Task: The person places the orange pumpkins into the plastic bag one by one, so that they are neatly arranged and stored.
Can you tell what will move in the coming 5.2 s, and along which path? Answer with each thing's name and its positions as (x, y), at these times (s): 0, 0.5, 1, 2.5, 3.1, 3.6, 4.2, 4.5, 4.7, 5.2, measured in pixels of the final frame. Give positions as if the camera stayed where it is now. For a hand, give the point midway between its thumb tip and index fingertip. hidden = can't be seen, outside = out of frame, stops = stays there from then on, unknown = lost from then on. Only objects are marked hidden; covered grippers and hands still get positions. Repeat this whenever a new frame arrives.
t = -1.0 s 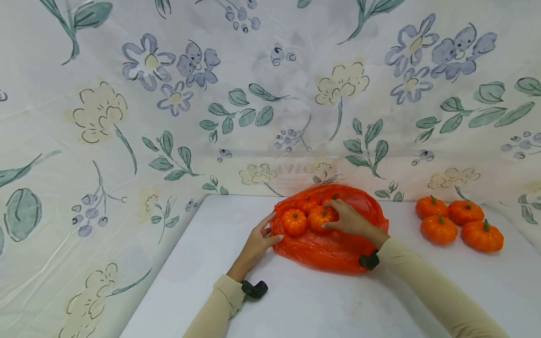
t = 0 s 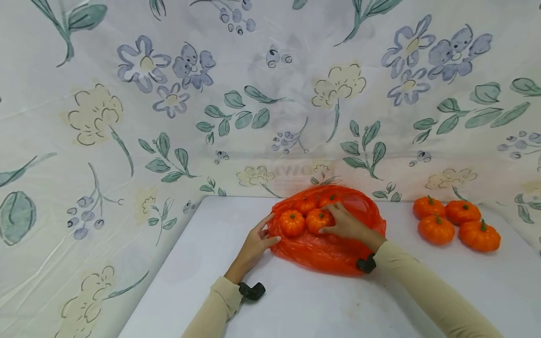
small orange pumpkin: (479, 237) (479, 237) (479, 237) (479, 235) (480, 237) (483, 226) (420, 207) (384, 201) (366, 200) (350, 206)
right hand: (305, 219) (324, 208) (372, 203) (463, 228) (466, 231) (465, 220) (401, 202) (370, 199) (352, 199) (335, 204)

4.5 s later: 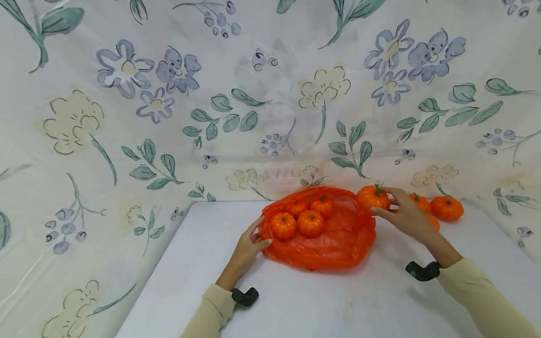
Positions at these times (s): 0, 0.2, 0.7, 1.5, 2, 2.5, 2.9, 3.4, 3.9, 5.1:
small orange pumpkin: (373, 199) (355, 199) (340, 205) (344, 210) (344, 211) (344, 214) (343, 213) (347, 215) stops
small orange pumpkin: (433, 223) (433, 223) (433, 223) (433, 223) (433, 223) (433, 223) (433, 223) (433, 223) (433, 223) (423, 227)
right hand: (359, 198) (341, 199) (325, 204) (330, 207) (330, 207) (329, 209) (329, 210) (340, 207) (392, 205) (413, 221)

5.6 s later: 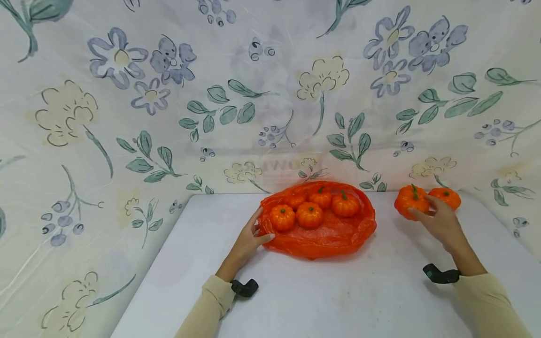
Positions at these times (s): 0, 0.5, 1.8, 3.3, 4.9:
small orange pumpkin: (412, 204) (377, 199) (339, 215) (337, 221) (337, 222)
right hand: (401, 200) (363, 195) (327, 209) (323, 217) (446, 191)

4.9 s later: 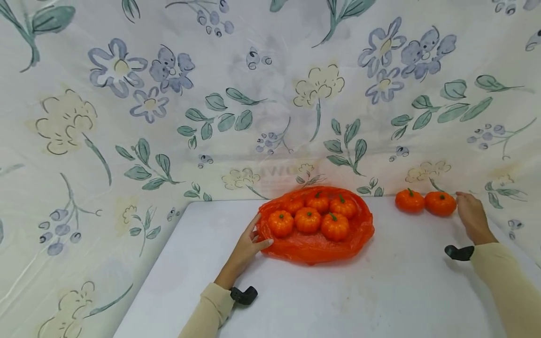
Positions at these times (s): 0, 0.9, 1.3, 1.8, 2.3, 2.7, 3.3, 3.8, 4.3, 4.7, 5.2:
small orange pumpkin: (440, 204) (439, 203) (440, 203) (445, 193) (412, 193) (388, 196) (365, 200) (340, 205) (319, 222) (313, 233) (313, 237)
right hand: (442, 194) (425, 197) (428, 199) (435, 187) (399, 188) (374, 193) (350, 198) (325, 204) (304, 219) (299, 232) (298, 239)

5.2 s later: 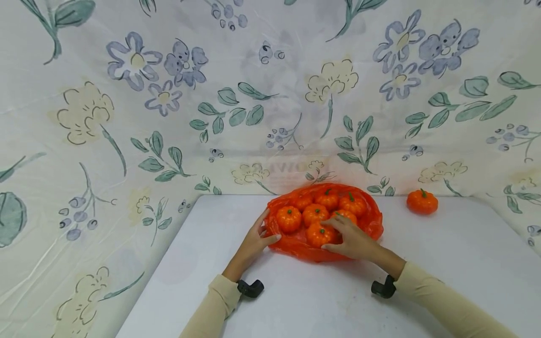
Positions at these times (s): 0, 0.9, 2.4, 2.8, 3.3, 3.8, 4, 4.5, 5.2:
small orange pumpkin: (422, 202) (422, 202) (422, 202) (421, 202) (420, 202) (413, 191) (402, 189) (364, 190) (322, 205)
right hand: (306, 235) (307, 239) (411, 195) (410, 198) (409, 198) (400, 186) (389, 183) (351, 187) (311, 201)

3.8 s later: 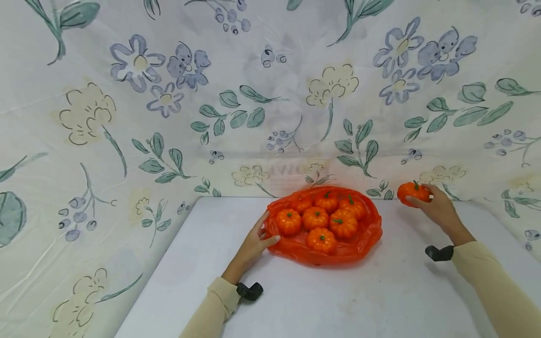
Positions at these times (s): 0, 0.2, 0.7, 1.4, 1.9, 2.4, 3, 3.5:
small orange pumpkin: (413, 193) (403, 191) (366, 192) (324, 206) (300, 217) (300, 226) (304, 234) hidden
right hand: (399, 189) (389, 186) (351, 189) (311, 204) (286, 216) (286, 225) (289, 233) unknown

